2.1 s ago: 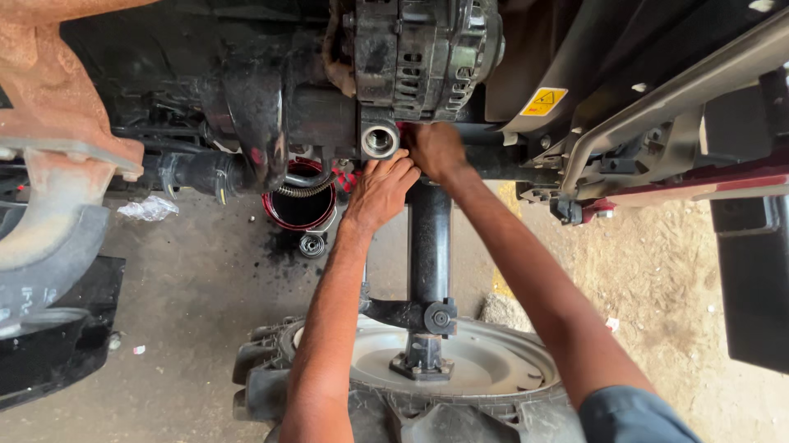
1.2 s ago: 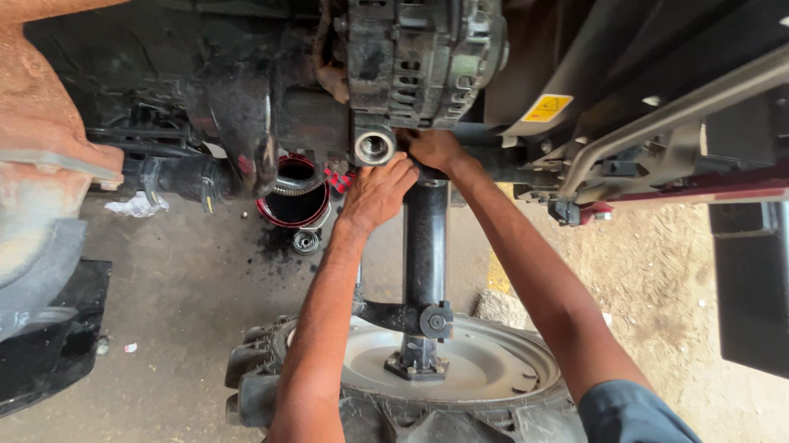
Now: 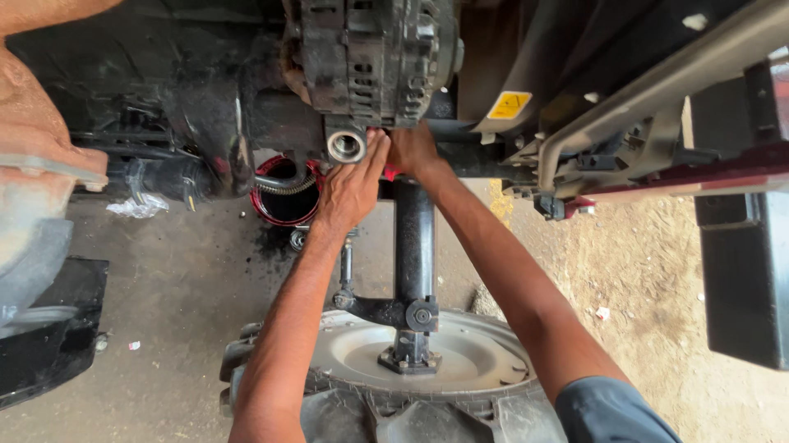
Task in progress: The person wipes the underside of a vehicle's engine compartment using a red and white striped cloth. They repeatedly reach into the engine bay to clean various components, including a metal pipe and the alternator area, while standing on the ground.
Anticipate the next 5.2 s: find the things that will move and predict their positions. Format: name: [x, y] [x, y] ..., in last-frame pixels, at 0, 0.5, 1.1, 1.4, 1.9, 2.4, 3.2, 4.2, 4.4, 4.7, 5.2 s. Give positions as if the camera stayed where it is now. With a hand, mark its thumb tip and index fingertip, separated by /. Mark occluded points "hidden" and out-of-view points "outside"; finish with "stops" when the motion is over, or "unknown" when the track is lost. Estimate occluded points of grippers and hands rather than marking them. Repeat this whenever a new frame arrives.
small red striped rag: [391, 170] [386, 156] [381, 139] [378, 131] hidden hidden hidden hidden [397, 141] [436, 184] [412, 176]
right hand: [383, 145]/[381, 130] [381, 150]/[380, 135] [379, 133]/[375, 108] [389, 139]/[390, 118] [390, 147]/[391, 139] [384, 116]/[386, 99] [388, 112]/[390, 94] [385, 126]/[378, 117] [408, 146]/[396, 133] [442, 228]/[433, 220] [430, 164]/[430, 141]

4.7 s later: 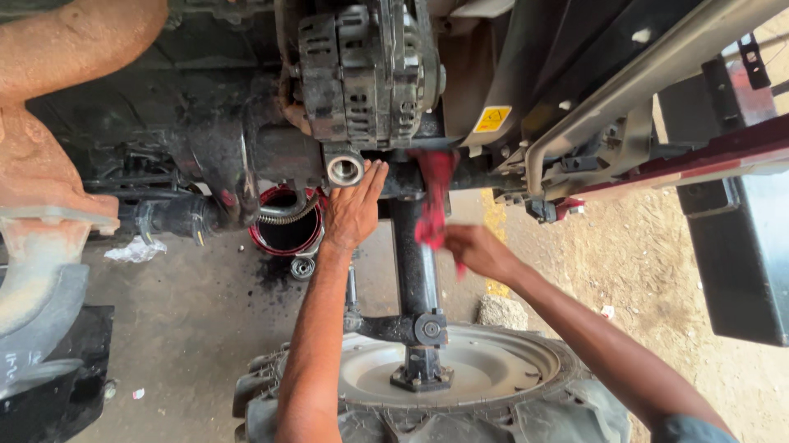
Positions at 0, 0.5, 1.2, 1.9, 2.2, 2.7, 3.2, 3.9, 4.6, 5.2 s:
small red striped rag: [434, 203] [410, 198] [417, 162] [427, 271] [404, 192] [394, 210] [393, 211] [394, 210] [391, 202] [389, 190]
red and white striped cloth: hidden [353, 242] [356, 229] [367, 237] [371, 232] [369, 233] [368, 233] [369, 230] [363, 230] [371, 234]
right hand: [445, 245]/[435, 238] [426, 185]/[425, 163] [413, 134]/[413, 122] [418, 247]/[412, 251] [418, 190]/[415, 168] [369, 155]/[366, 149] [375, 158]/[376, 153] [376, 150]/[379, 152] [365, 137]/[373, 129] [393, 158]/[388, 147]

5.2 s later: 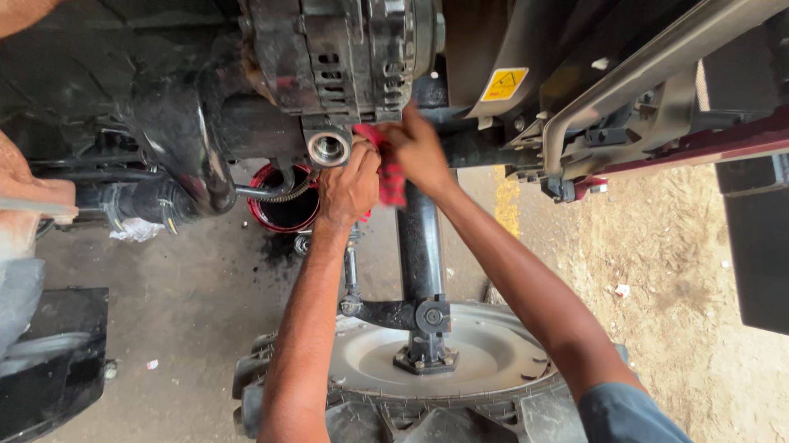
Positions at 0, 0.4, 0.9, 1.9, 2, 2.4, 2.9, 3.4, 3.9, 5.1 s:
small red striped rag: [386, 166] [390, 173] [379, 151] [374, 149] [378, 155] [387, 178] [381, 130] [374, 109] [438, 111] [419, 182]
red and white striped cloth: [366, 215] [368, 214] [366, 214] [370, 216] [370, 215] [374, 244] [378, 280] [380, 292] [376, 297] [383, 313]
left hand: [375, 165]/[376, 155] [378, 161]/[377, 155] [376, 161]/[376, 159] [377, 162]/[377, 163] [378, 163]/[378, 163] [382, 164]/[385, 153] [390, 221]/[398, 217] [382, 237]/[394, 228] [381, 242]/[394, 233] [379, 258]/[392, 250]
right hand: [391, 130]/[385, 118] [360, 133]/[357, 137] [362, 108]/[362, 111] [377, 131]/[374, 121] [383, 132]/[374, 121] [350, 128]/[352, 143] [381, 141]/[375, 119] [382, 113]/[388, 118] [434, 145]/[451, 118] [393, 209]/[394, 207]

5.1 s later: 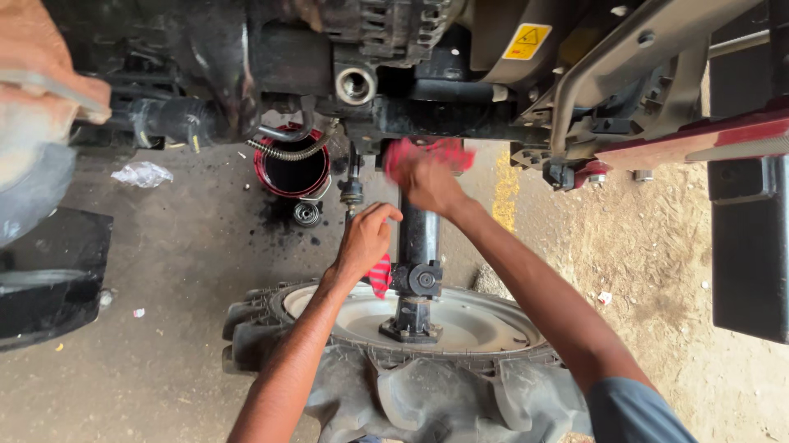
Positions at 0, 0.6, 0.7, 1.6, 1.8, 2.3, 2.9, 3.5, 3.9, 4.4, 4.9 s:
small red striped rag: [428, 155] [422, 195] [414, 204] [376, 194] [349, 166] [352, 160] [369, 197] hidden hidden hidden hidden
red and white striped cloth: [380, 276] [362, 293] [361, 295] [357, 295] [355, 296] [349, 291] [348, 290] [347, 258] [301, 292] outside outside
left hand: [382, 222]/[395, 216] [364, 241]/[375, 234] [363, 242]/[373, 236] [362, 242]/[370, 234] [360, 241]/[368, 230] [354, 234]/[363, 222] [351, 237]/[360, 226] [333, 212]/[338, 197] [306, 319]/[311, 278] outside outside
right hand: [399, 179]/[400, 178] [427, 189]/[428, 179] [413, 209]/[414, 196] [383, 184]/[378, 177] [347, 184]/[347, 166] [345, 189]/[343, 169] [375, 193]/[377, 193] [347, 225]/[340, 226] [311, 369]/[309, 294] outside outside

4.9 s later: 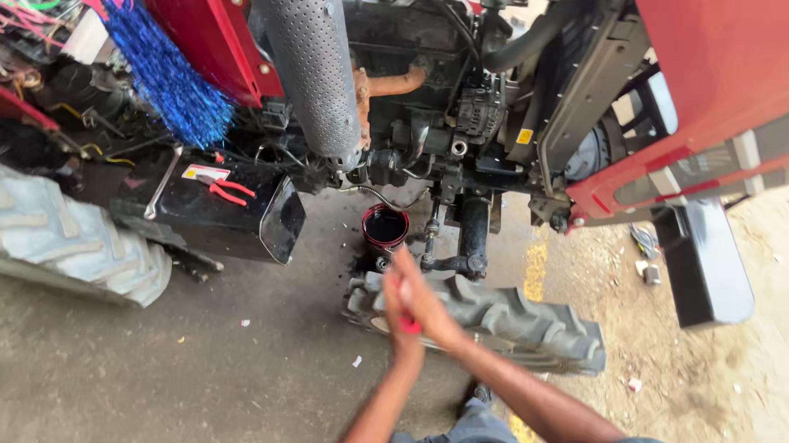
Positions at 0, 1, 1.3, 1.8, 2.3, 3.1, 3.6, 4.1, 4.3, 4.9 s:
red and white striped cloth: [409, 320] [449, 266] [459, 250] [453, 225] [449, 180] [453, 174] [454, 172] [456, 174] [469, 176] [454, 234]
left hand: [404, 285]/[393, 260] [447, 247]/[447, 231] [438, 237]/[441, 235] [457, 205]/[449, 211] [428, 182]/[426, 179] [430, 179]/[430, 179] [432, 187]/[432, 185] [429, 192]/[431, 191] [427, 183]/[431, 184] [442, 212]/[444, 209]
right hand: [408, 283]/[404, 249] [449, 267]/[448, 264] [509, 226]/[502, 233] [457, 218]/[451, 225] [443, 173]/[440, 187] [449, 172]/[451, 171] [456, 180]/[454, 178] [463, 171]/[455, 171] [479, 182]/[470, 192] [460, 219]/[443, 221]

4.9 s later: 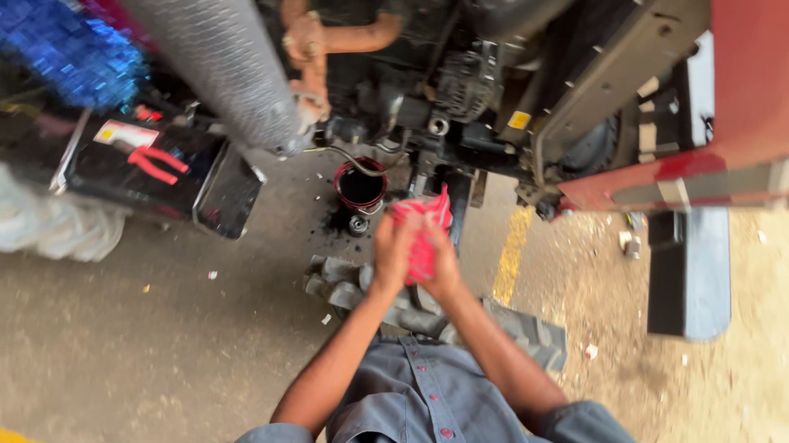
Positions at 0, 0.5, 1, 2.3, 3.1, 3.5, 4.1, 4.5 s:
red and white striped cloth: [422, 237] [431, 259] [485, 304] [330, 255] [320, 244] [320, 255] [301, 248] [281, 280]
left hand: [405, 214]/[412, 207] [434, 277]/[433, 241] [466, 286]/[465, 254] [308, 242]/[327, 235] [299, 238]/[319, 226] [299, 245]/[312, 234] [283, 239]/[300, 226] [261, 270]/[285, 253]
right hand: [431, 217]/[412, 215] [446, 195]/[417, 191] [484, 214]/[474, 180] [358, 167]/[362, 147] [357, 160]/[357, 138] [337, 150]/[344, 129] [339, 150]/[339, 136] [319, 224]/[309, 224]

